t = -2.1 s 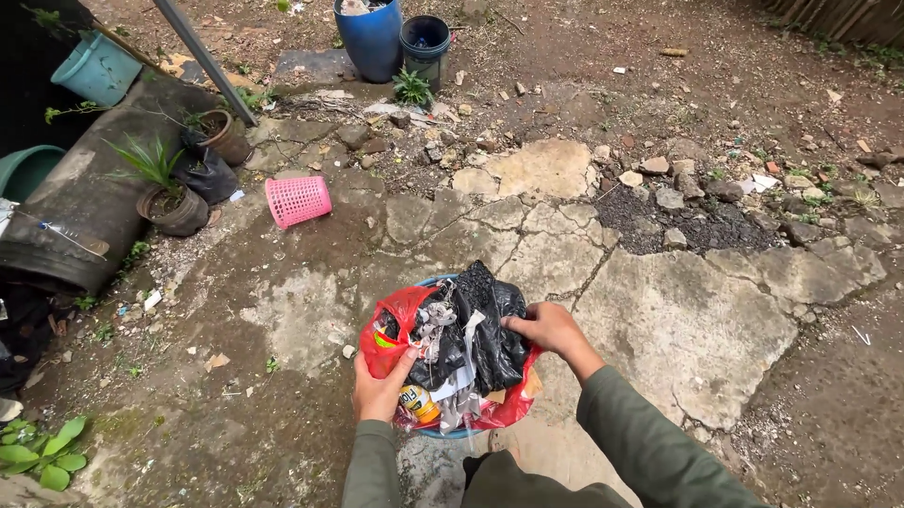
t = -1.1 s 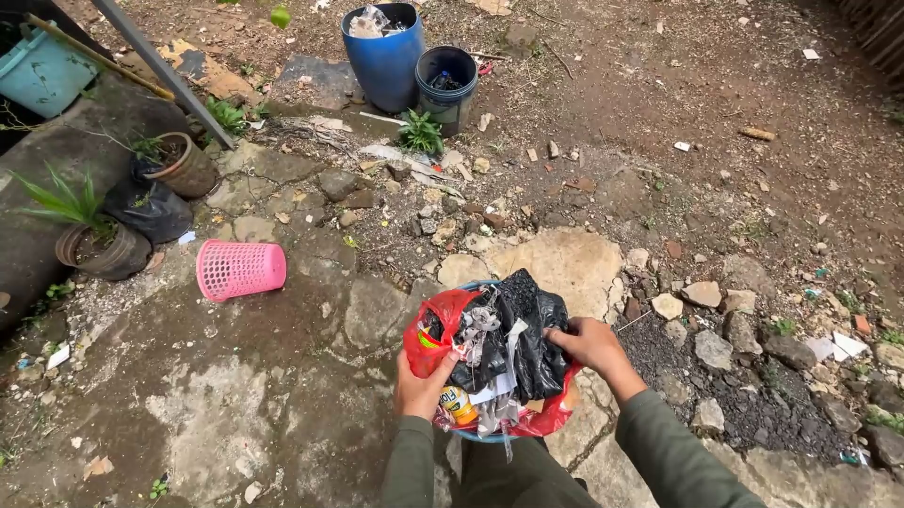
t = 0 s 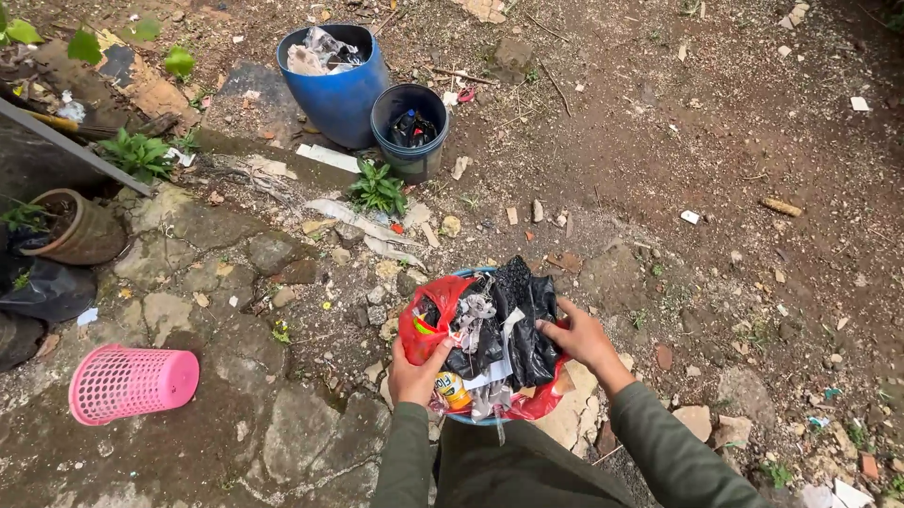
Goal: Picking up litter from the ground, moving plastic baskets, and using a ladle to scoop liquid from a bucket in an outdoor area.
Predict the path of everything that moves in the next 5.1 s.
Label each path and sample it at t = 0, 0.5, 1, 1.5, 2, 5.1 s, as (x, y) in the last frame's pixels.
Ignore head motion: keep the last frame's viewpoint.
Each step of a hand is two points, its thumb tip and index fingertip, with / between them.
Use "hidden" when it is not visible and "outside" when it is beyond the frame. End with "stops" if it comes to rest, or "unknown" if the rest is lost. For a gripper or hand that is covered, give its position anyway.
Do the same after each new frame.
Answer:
blue plastic mesh basket: (483, 356) (495, 226) (538, 131) (511, 73) (496, 53) hidden
red plastic bag full of trash: (483, 341) (496, 213) (536, 120) (509, 67) (494, 48) hidden
left hand: (454, 339)/(407, 334) (468, 218)/(435, 225) (515, 125)/(482, 143) (498, 79)/(471, 106) (496, 73)/(478, 102) unknown
right hand: (535, 329)/(542, 308) (540, 204)/(548, 190) (569, 114)/(571, 107) (538, 69)/(538, 64) (510, 49)/(506, 43) (462, 97)/(458, 89)

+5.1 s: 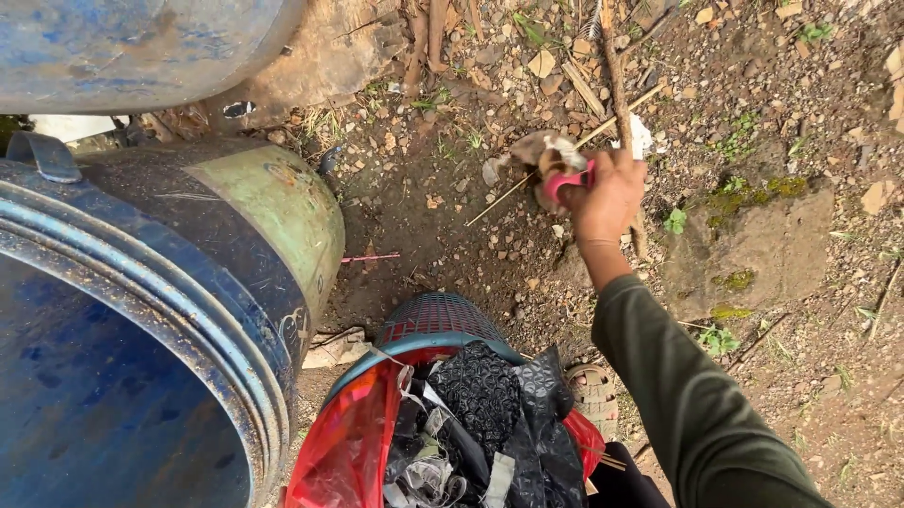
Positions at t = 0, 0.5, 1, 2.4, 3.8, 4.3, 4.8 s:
blue plastic mesh basket: hidden hidden (439, 356) (422, 382) stops
red plastic bag full of trash: hidden hidden (465, 432) (407, 382) stops
bunch of litter with stick, dry leaf and pink ring: (579, 167) (590, 151) (631, 159) (143, 289) stops
right hand: (562, 188)/(580, 163) (602, 166)/(597, 142) (646, 170)/(643, 151) (761, 370)/(775, 318) outside outside outside

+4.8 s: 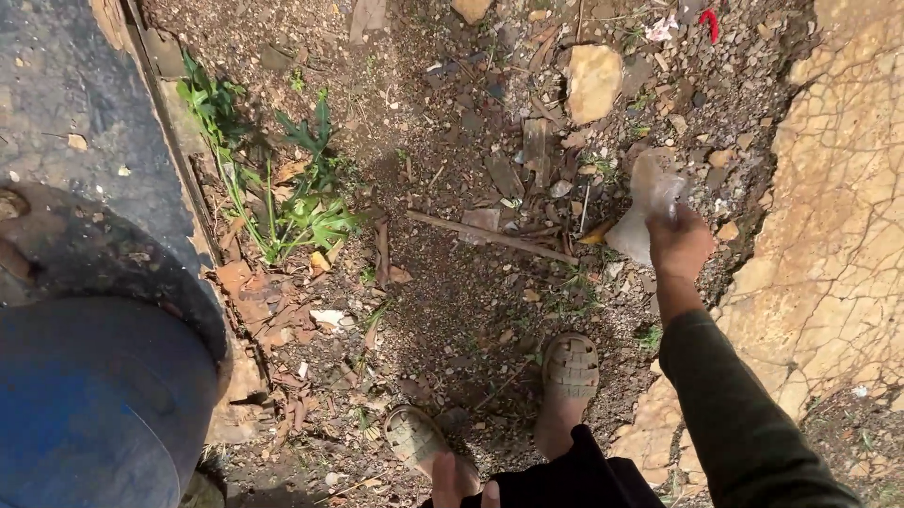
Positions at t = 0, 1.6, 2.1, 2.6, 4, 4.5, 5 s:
clear crushed plastic container: (650, 209) (356, 284) (382, 478) outside hidden hidden hidden
green leafy stems: (280, 176) (313, 171) (332, 251) outside hidden hidden hidden
left hand: (504, 488)/(473, 474) (384, 487)/(351, 471) unknown
right hand: (649, 215)/(657, 216) (359, 296)/(333, 268) (390, 432)/(366, 410) outside outside outside unknown

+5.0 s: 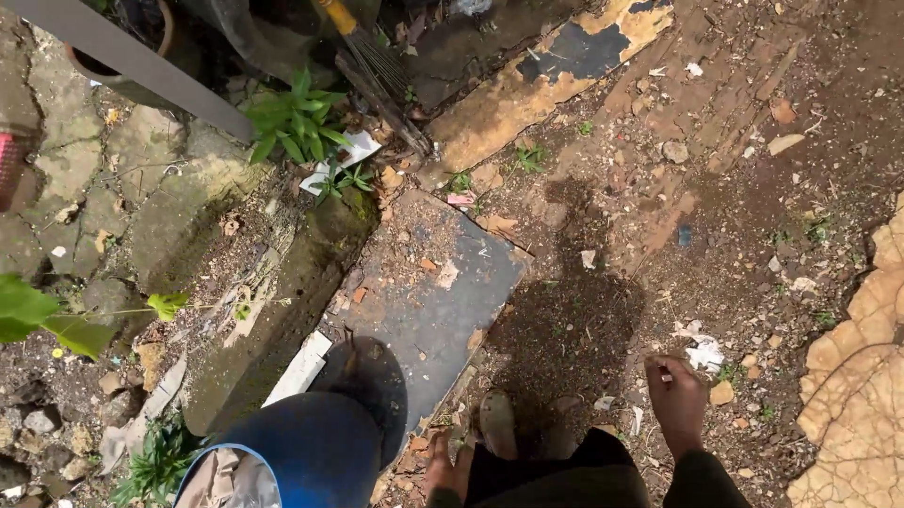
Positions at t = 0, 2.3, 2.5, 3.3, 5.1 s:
crumpled white plastic wrap: (473, 6) outside outside outside (345, 405)
right hand: (649, 368)/(651, 367) outside outside outside (362, 429)/(352, 417)

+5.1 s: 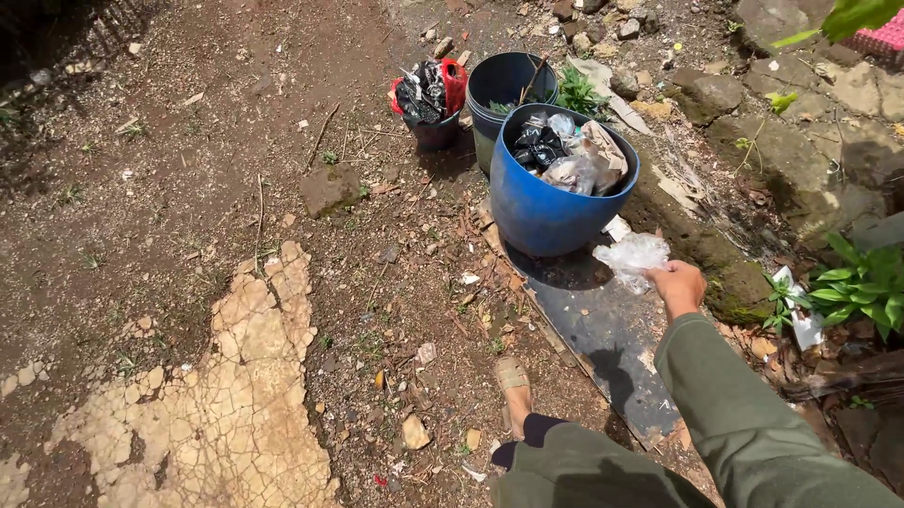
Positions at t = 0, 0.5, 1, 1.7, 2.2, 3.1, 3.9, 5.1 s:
blue plastic mesh basket: (435, 124) (435, 124) (435, 124) (435, 124) (435, 124) (435, 124) (442, 123) (441, 76)
red plastic bag full of trash: (428, 90) (428, 90) (428, 90) (428, 90) (428, 90) (439, 79) (442, 99) outside
crumpled white plastic wrap: (631, 260) (564, 181) (535, 132) (507, 84) stops
right hand: (646, 276)/(655, 271) (547, 179)/(559, 178) (512, 107)/(519, 110) (489, 66)/(493, 66) (448, 74)/(460, 68) (410, 82)/(422, 79) (431, 116)/(433, 117) outside

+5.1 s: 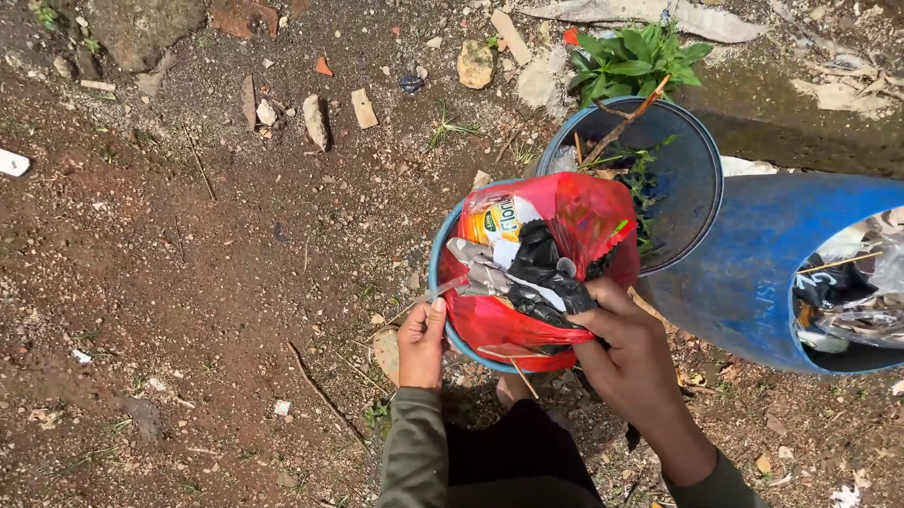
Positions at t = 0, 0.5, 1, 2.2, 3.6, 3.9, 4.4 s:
blue plastic mesh basket: (501, 282) (424, 292) (392, 247) (409, 111) stops
red plastic bag full of trash: (540, 268) (627, 227) hidden (663, 177) (616, 175) stops
left hand: (439, 303)/(446, 323) (366, 311)/(372, 335) (348, 276)/(353, 293) (617, 254)/(600, 194) (580, 238)/(585, 192) (590, 224)/(589, 181) (599, 219)/(596, 171)
right hand: (578, 325)/(562, 324) (724, 291)/(717, 294) unknown

